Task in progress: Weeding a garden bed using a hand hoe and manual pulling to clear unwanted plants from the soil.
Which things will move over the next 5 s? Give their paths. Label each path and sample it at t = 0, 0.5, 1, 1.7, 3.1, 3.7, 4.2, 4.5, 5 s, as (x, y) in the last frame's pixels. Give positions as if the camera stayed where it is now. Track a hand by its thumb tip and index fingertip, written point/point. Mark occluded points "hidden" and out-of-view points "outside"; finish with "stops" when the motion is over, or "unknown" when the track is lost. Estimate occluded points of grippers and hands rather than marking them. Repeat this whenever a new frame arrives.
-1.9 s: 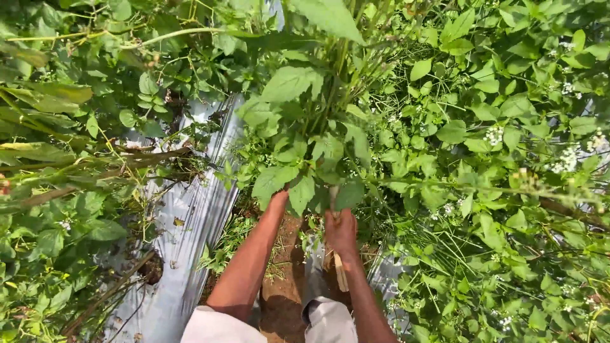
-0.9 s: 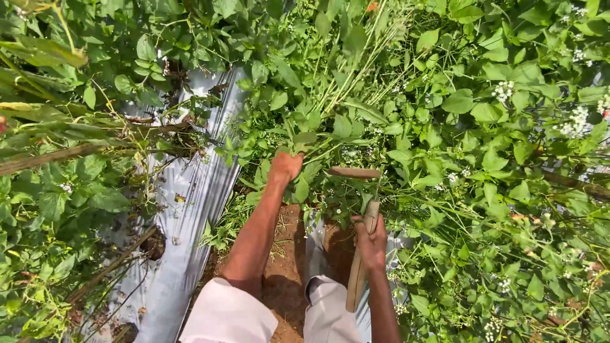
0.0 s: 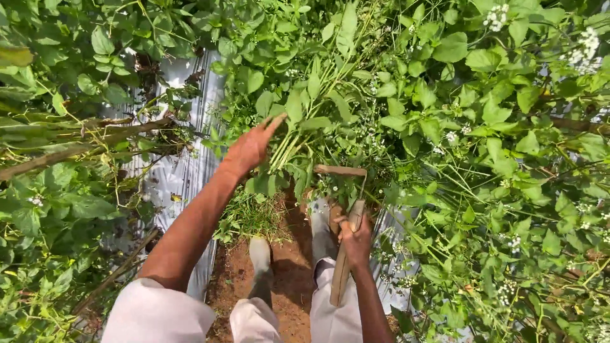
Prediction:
hand hoe with wooden handle: (355, 217) (346, 195) (363, 207) (339, 178) (351, 206) (324, 197) (350, 217) (352, 225) (343, 230)
bunch of leafy green weeds: (315, 105) (315, 105) (315, 105) (316, 126) (267, 120) (271, 128) (259, 136) (263, 148) (269, 235)
left hand: (263, 151)/(282, 118) (299, 168)/(288, 134) (282, 194)/(296, 171) (313, 160)/(305, 159) (275, 161)/(249, 160) (239, 134)/(288, 113) (287, 161)/(279, 163) (295, 162)/(288, 171) (296, 195)/(272, 196)
right hand: (347, 225)/(346, 218) (336, 206)/(342, 197) (345, 213)/(361, 206) (325, 171)/(332, 162) (339, 204)/(341, 206) (312, 199)/(319, 192) (339, 215)/(343, 216) (338, 227)/(344, 226) (336, 228)/(340, 229)

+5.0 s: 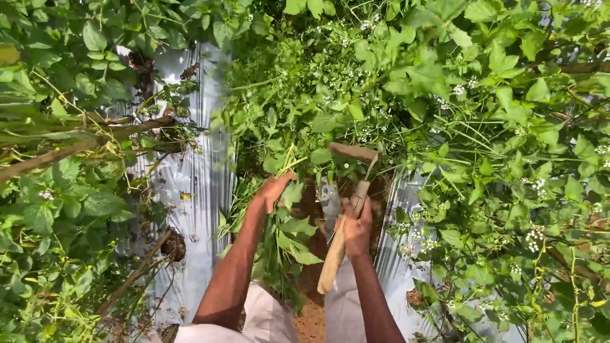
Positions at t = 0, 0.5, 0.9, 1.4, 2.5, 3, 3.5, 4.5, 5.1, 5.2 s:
hand hoe with wooden handle: (356, 202) (323, 243) (316, 235) (313, 233) (348, 276) (345, 232) (337, 225) (344, 215) (307, 196) (332, 214)
bunch of leafy green weeds: (281, 219) (279, 241) (279, 261) (261, 293) (263, 281) (245, 301) (243, 296) (245, 306) (235, 320) (232, 316)
left hand: (305, 175)/(280, 181) (287, 209)/(268, 200) (295, 233)/(281, 232) (300, 252)/(290, 247) (288, 241)/(292, 250) (284, 247)/(283, 245) (284, 248)/(283, 237) (293, 241)/(290, 243) (291, 258)/(289, 257) (292, 254)/(287, 251)
right hand: (350, 200)/(353, 201) (317, 251)/(322, 240) (305, 248)/(315, 237) (297, 268)/(309, 242) (340, 280)/(352, 272) (326, 256)/(335, 248) (330, 250)/(337, 243) (305, 246)/(317, 232) (287, 232)/(293, 218) (314, 249)/(321, 235)

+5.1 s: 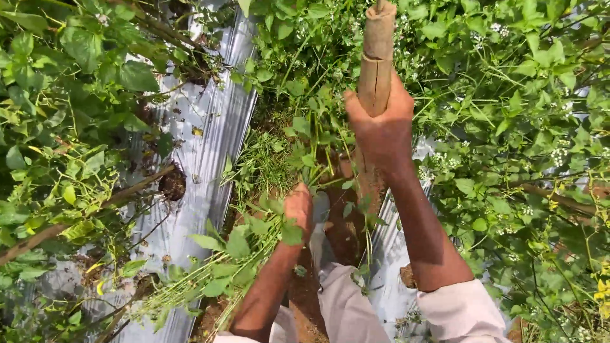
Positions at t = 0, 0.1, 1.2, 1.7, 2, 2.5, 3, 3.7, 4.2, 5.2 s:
hand hoe with wooden handle: (378, 52) (370, 126) (320, 257) (307, 245) (285, 230) (309, 223) (334, 232) (345, 317) outside (357, 305)
bunch of leafy green weeds: (238, 252) (236, 248) (217, 197) (275, 238) (271, 236) (273, 214) (253, 175) (245, 162) stops
left hand: (304, 200)/(302, 198) (306, 196)/(300, 192) (204, 244)/(212, 239) (248, 257)/(257, 265) (269, 267)/(268, 272) (262, 242)/(256, 239) (259, 196)/(246, 196) (255, 222)/(238, 225) (272, 274)/(279, 276) (329, 262)/(335, 258)
right hand: (346, 98)/(355, 85) (345, 163)/(355, 149) (317, 250)/(309, 252) (290, 259)/(300, 248) (274, 257)/(281, 233) (300, 227)/(302, 225) (320, 234)/(332, 234) (332, 312)/(333, 315) outside (348, 301)/(349, 300)

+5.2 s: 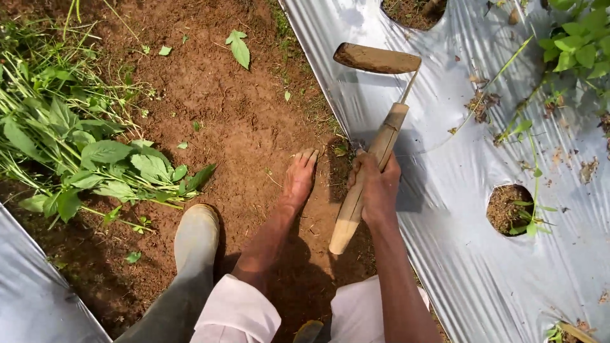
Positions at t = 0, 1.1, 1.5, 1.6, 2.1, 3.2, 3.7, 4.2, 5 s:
hand hoe with wooden handle: (384, 141) (358, 150) (394, 152) (405, 157) (417, 166) (305, 113) (298, 138) (283, 164) (295, 141)
lobed green leaf: (238, 49) (234, 49) (320, 155) (336, 155) hidden (286, 132) hidden hidden hidden
left hand: (314, 163)/(316, 151) (236, 64)/(240, 59) (326, 150)/(322, 146) (345, 152)/(329, 151) (329, 143)/(338, 165) (280, 123)/(274, 121) (266, 76)/(264, 83) (270, 103)/(288, 89) (250, 101)/(256, 101)
right hand: (360, 153)/(362, 152) (339, 164)/(343, 161) (372, 168)/(376, 166) (381, 173)/(384, 171) (394, 183)/(398, 182) (295, 132)/(309, 128) (277, 148)/(300, 151) (266, 163)/(268, 167) (277, 150)/(288, 150)

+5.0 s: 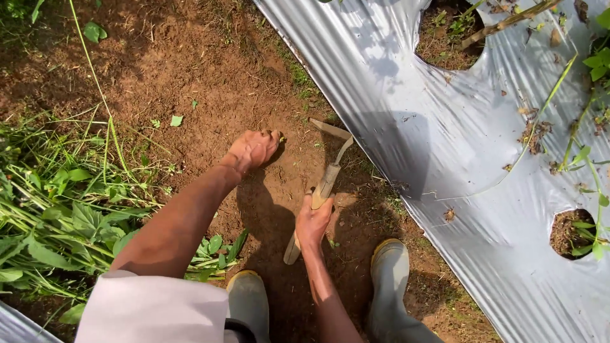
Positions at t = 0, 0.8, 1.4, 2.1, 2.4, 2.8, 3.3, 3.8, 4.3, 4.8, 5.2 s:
hand hoe with wooden handle: (325, 186) (335, 172) (344, 185) (346, 188) (316, 186) (223, 207) (266, 166) (223, 168) (147, 210) (116, 158) (116, 141)
bunch of leafy green weeds: (71, 219) (71, 219) (71, 219) (71, 219) (71, 219) (71, 219) (71, 219) (71, 219) (31, 204) (16, 221) (55, 205)
left hand: (263, 144)/(269, 142) (281, 132)/(277, 134) (313, 123)/(306, 130) (295, 148)/(303, 144) (224, 154)/(232, 145) (142, 185)/(140, 170) (203, 176)/(215, 156) (159, 179)/(157, 169) (133, 218)/(123, 203) outside (43, 164)/outside
right hand: (309, 199)/(318, 195) (319, 189)/(330, 180) (329, 205)/(333, 198) (329, 199)/(333, 192) (299, 185)/(302, 183) (209, 210)/(221, 211) (256, 171)/(257, 174) (202, 170)/(209, 174) (137, 222)/(160, 219) (108, 171)/(136, 171) (98, 152)/(118, 154)

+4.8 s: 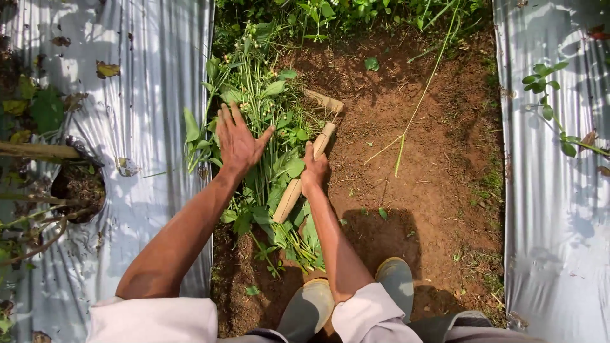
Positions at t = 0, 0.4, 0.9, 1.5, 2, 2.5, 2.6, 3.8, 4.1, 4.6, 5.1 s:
hand hoe with wooden handle: (319, 145) (337, 138) (332, 142) (335, 150) (333, 165) (339, 165) (339, 168) (334, 158) (333, 157) (335, 165) (337, 176)
bunch of leafy green weeds: (257, 143) (268, 145) (285, 153) (284, 150) (291, 148) (297, 142) (298, 146) (295, 136) (293, 123) (296, 135) (298, 134)
left hand: (276, 126)/(232, 103) (290, 121)/(244, 105) (304, 146)/(275, 119) (290, 144)/(243, 130) (299, 143)/(274, 147) (273, 127)/(250, 113) (270, 133)/(254, 122) (304, 151)/(276, 153) (308, 142)/(282, 152) (292, 145)/(264, 147) (300, 154)/(264, 149)
right hand: (314, 150)/(317, 159) (327, 138)/(327, 145) (322, 135)/(325, 145) (328, 150)/(329, 158) (325, 156)/(326, 164) (331, 162)/(331, 170) (333, 164)/(333, 173) (325, 163)/(325, 171) (328, 164)/(327, 172) (331, 151)/(335, 163) (340, 150)/(340, 149)

